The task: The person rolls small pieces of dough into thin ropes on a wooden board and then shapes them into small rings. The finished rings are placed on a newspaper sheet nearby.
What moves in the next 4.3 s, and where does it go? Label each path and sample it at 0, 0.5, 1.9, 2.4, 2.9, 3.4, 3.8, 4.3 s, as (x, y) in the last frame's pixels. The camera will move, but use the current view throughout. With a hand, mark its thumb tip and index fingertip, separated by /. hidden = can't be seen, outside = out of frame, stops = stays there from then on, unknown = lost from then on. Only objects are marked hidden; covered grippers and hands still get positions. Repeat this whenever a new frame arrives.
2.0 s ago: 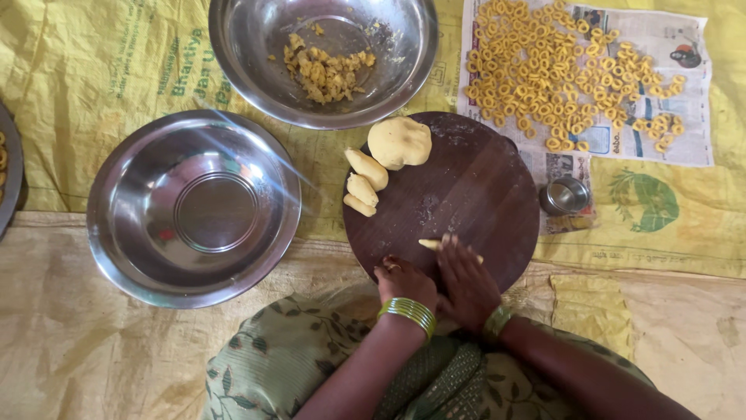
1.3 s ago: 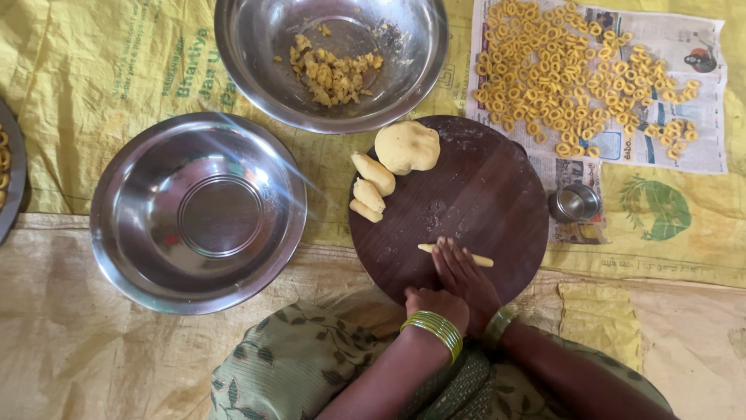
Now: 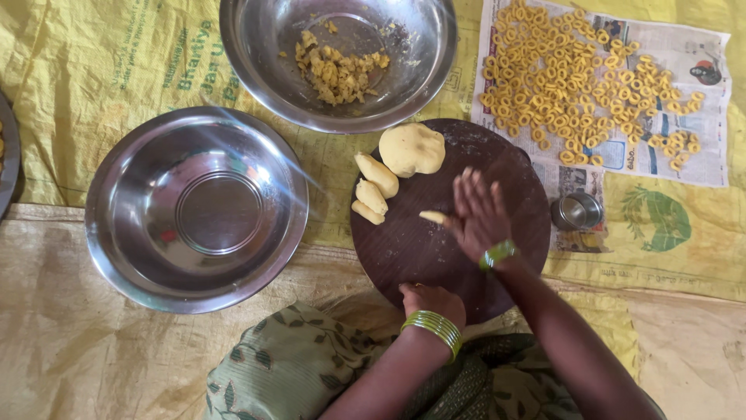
thin yellow dough rope: (441, 218) (450, 259) (453, 220) (445, 275) (455, 275) (455, 275) (455, 275) (446, 248)
left hand: (450, 307)/(436, 304) (436, 281)/(417, 284) (434, 287)/(421, 282) (422, 276)/(411, 272) (408, 222)/(414, 205) (421, 227)/(420, 208) (423, 226)/(424, 205) (424, 229)/(425, 214)
right hand: (442, 218)/(460, 176) (427, 282)/(433, 242) (428, 224)/(441, 184) (464, 266)/(456, 248) (540, 247)/(547, 238) (581, 242)/(602, 222) (565, 232)/(568, 220) (451, 243)/(472, 212)

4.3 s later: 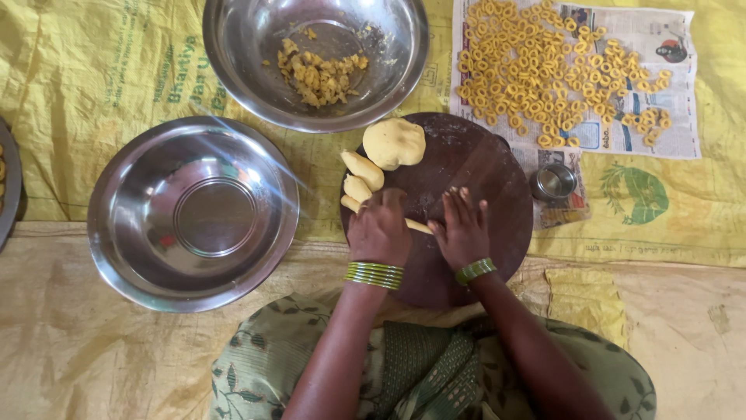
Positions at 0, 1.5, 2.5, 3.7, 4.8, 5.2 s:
thin yellow dough rope: (423, 228) (464, 228) (456, 234) (465, 229) (456, 223) (453, 220)
left hand: (398, 209)/(398, 195) (420, 228)/(419, 220) (417, 215)/(406, 205) (400, 226)/(401, 212) (403, 227)/(402, 215) (403, 232)/(400, 214)
right hand: (431, 225)/(449, 193) (487, 226)/(482, 214) (478, 229)/(504, 213) (478, 240)/(472, 229) (431, 240)/(464, 212) (432, 236)/(465, 207)

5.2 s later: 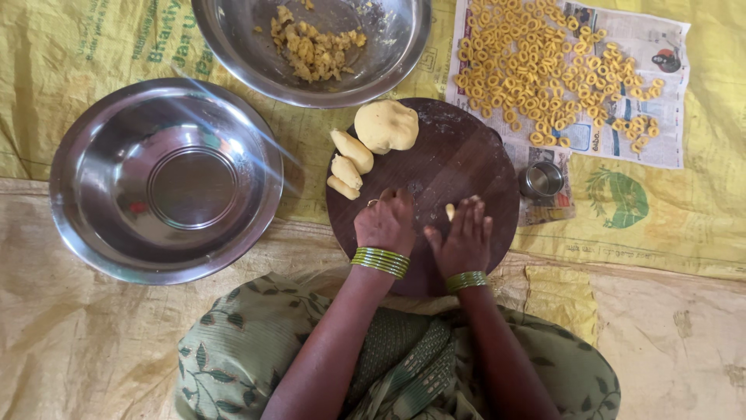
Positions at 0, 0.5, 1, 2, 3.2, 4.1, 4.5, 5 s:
thin yellow dough rope: (451, 213) (448, 211) (467, 210) (446, 205) (469, 245) (470, 233) (473, 233) (464, 231)
short tapered dough rope: hidden hidden hidden hidden (410, 272) (385, 265) stops
left hand: (399, 221)/(397, 203) (398, 216)/(398, 203) (402, 217)/(399, 201) (402, 229)/(397, 224) (401, 214)/(386, 209) (377, 221)/(368, 214) (395, 220)/(391, 208) (408, 307)/(416, 263)
right hand: (426, 228)/(462, 201) (425, 232)/(456, 206) (456, 212)/(497, 191) (428, 235)/(459, 207) (472, 258)/(479, 248) (484, 258)/(486, 251) (488, 268)/(487, 261) (496, 294)/(501, 289)

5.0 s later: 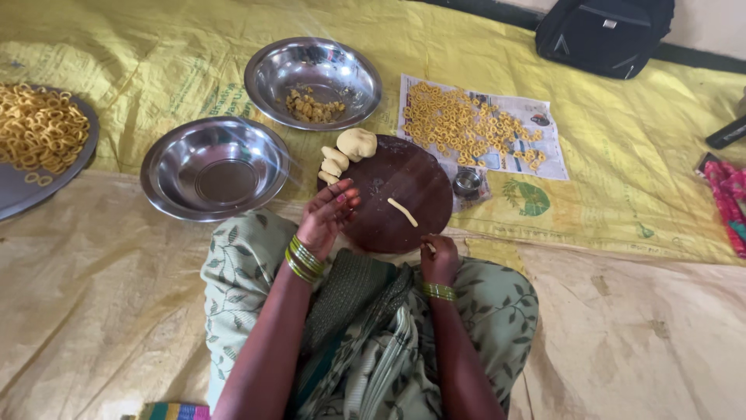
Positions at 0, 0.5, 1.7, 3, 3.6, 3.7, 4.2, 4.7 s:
left hand: (340, 199)/(346, 185) (268, 222)/(296, 167) (238, 273)/(252, 263) (258, 260)/(255, 248) (341, 332)/(339, 317) (347, 342)/(346, 326) (317, 272)/(307, 257) (374, 303)/(380, 295)
right hand: (423, 244)/(424, 238) (480, 206)/(486, 196) (523, 190)/(525, 169) (445, 233)/(446, 223) (429, 234)/(429, 222) (428, 236)/(428, 224) (427, 238)/(425, 225) (403, 216)/(411, 192)

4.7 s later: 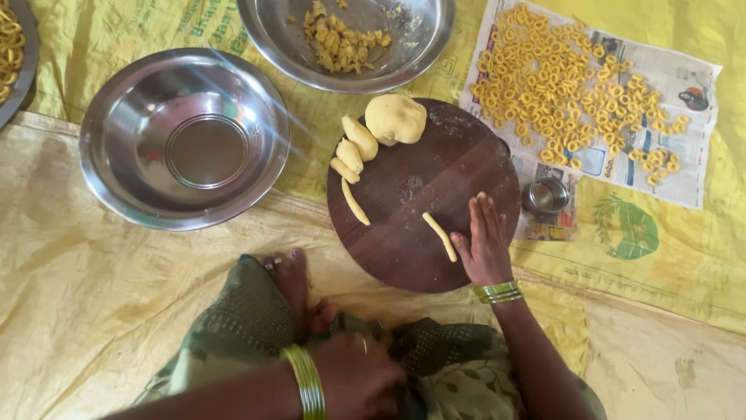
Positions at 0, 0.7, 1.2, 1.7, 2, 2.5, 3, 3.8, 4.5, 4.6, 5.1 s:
thin yellow dough rope: (441, 236) (447, 208) (447, 200) (443, 198) (422, 209) (408, 212) (403, 209) (414, 221) (434, 222) (434, 222) (424, 200)
left hand: (380, 410)/(390, 379) outside/(371, 417) outside/(371, 414) outside/(371, 410) outside/(372, 411) (362, 418)/(371, 408) (364, 290)/(359, 279) (327, 275)/(330, 246) (347, 412)/(349, 399) (342, 401)/(345, 390) (363, 311)/(371, 294)
right hand: (452, 232)/(475, 199) (428, 214)/(461, 176) (433, 205)/(467, 164) (436, 199)/(471, 170) (406, 231)/(435, 204) (390, 248)/(415, 210) (385, 252)/(403, 207) (418, 236)/(439, 191) (470, 226)/(498, 197) (470, 226)/(498, 195) (408, 223)/(435, 186)

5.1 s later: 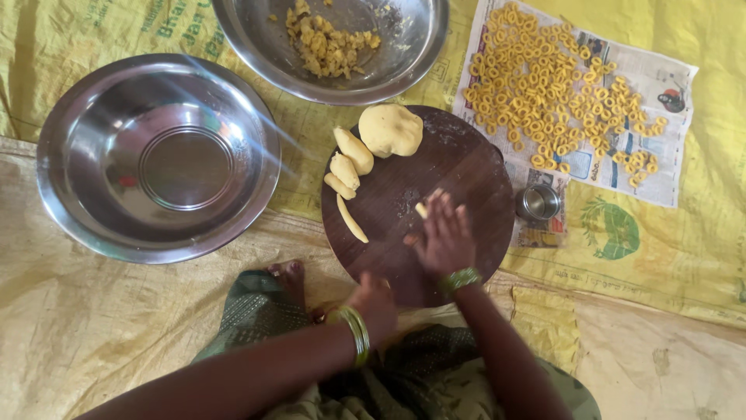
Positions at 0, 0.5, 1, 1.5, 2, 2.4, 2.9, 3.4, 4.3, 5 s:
thin yellow dough rope: (423, 212) (430, 210) (425, 200) (419, 198) (408, 193) (415, 240) (387, 230) (397, 222) (435, 207) (401, 221)
left hand: (368, 332)/(373, 312) (338, 294)/(352, 257) (339, 293)/(355, 256) (339, 289)/(355, 254) (336, 291)/(347, 256) (337, 295)/(350, 257) (339, 295)/(352, 255) (338, 299)/(352, 257) (335, 299)/(350, 260) (339, 289)/(349, 258)
right hand: (408, 237)/(433, 197) (411, 227)/(446, 188) (406, 218)/(437, 179) (400, 219)/(431, 178) (392, 220)/(415, 175) (363, 268)/(378, 216) (374, 283)/(396, 230) (385, 281)/(410, 231) (430, 229)/(461, 185) (388, 288)/(416, 234)

